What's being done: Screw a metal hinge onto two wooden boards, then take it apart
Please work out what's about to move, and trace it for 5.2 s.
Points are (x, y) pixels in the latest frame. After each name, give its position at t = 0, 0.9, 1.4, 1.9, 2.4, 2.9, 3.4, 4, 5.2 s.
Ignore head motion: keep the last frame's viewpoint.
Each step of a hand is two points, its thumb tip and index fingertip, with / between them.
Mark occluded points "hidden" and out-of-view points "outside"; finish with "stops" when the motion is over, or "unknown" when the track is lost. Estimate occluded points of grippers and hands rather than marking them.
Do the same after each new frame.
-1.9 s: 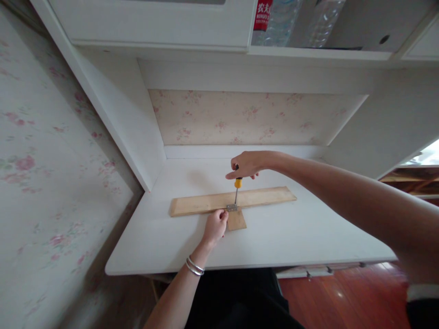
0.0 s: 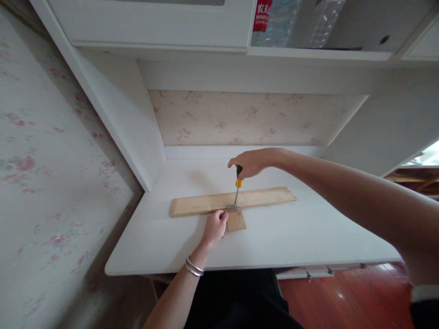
yellow and black screwdriver: (239, 184) (240, 184) (241, 182) (240, 183) (240, 181) (241, 182) (258, 175) (276, 204) (274, 208)
left hand: (227, 213)/(228, 219) (228, 213)/(229, 220) (228, 213)/(228, 220) (228, 213)/(228, 221) (228, 213)/(228, 221) (229, 213)/(230, 219) (230, 208)/(232, 211) (234, 200)/(235, 204) (238, 202)/(233, 205)
right hand: (241, 178)/(231, 170) (242, 180)/(234, 172) (241, 176)/(238, 173) (239, 179)/(236, 172) (239, 176)/(237, 173) (248, 171)/(239, 175) (272, 173)/(263, 169) (287, 209)/(287, 205) (285, 215)/(285, 211)

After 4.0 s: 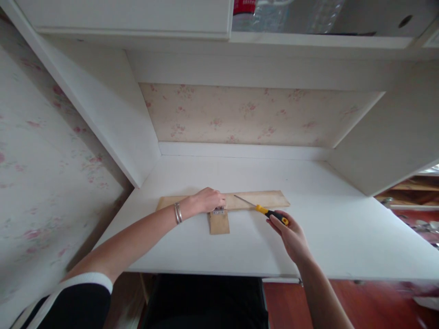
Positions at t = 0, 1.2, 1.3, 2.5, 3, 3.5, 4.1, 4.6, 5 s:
yellow and black screwdriver: (263, 210) (261, 214) (261, 214) (262, 215) (260, 215) (259, 215) (263, 212) (236, 207) (231, 208)
left hand: (218, 202)/(219, 207) (224, 205)/(219, 208) (226, 200)/(220, 203) (205, 180)/(204, 182) (178, 177)/(174, 179) (172, 176)/(168, 180) (208, 223)/(209, 220) (214, 215)/(213, 221) (212, 216)/(212, 222)
right hand: (273, 216)/(275, 212) (271, 223)/(272, 217) (271, 222)/(273, 217) (272, 224)/(273, 218) (270, 222)/(272, 218) (269, 222)/(271, 218) (282, 209)/(280, 212) (248, 199)/(249, 199) (238, 198)/(242, 197)

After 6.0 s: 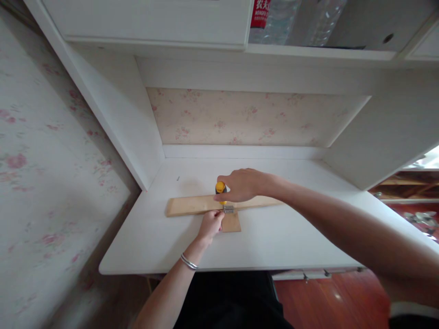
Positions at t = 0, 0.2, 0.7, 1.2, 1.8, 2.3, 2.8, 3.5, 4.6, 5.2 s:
right hand: (219, 197)/(223, 190) (220, 189)/(221, 182) (224, 184)/(224, 176) (222, 186)/(227, 179) (226, 192)/(224, 183) (222, 187)/(228, 177) (225, 189)/(223, 178) (226, 190)/(226, 179) (224, 185)/(233, 181) (223, 185)/(225, 178)

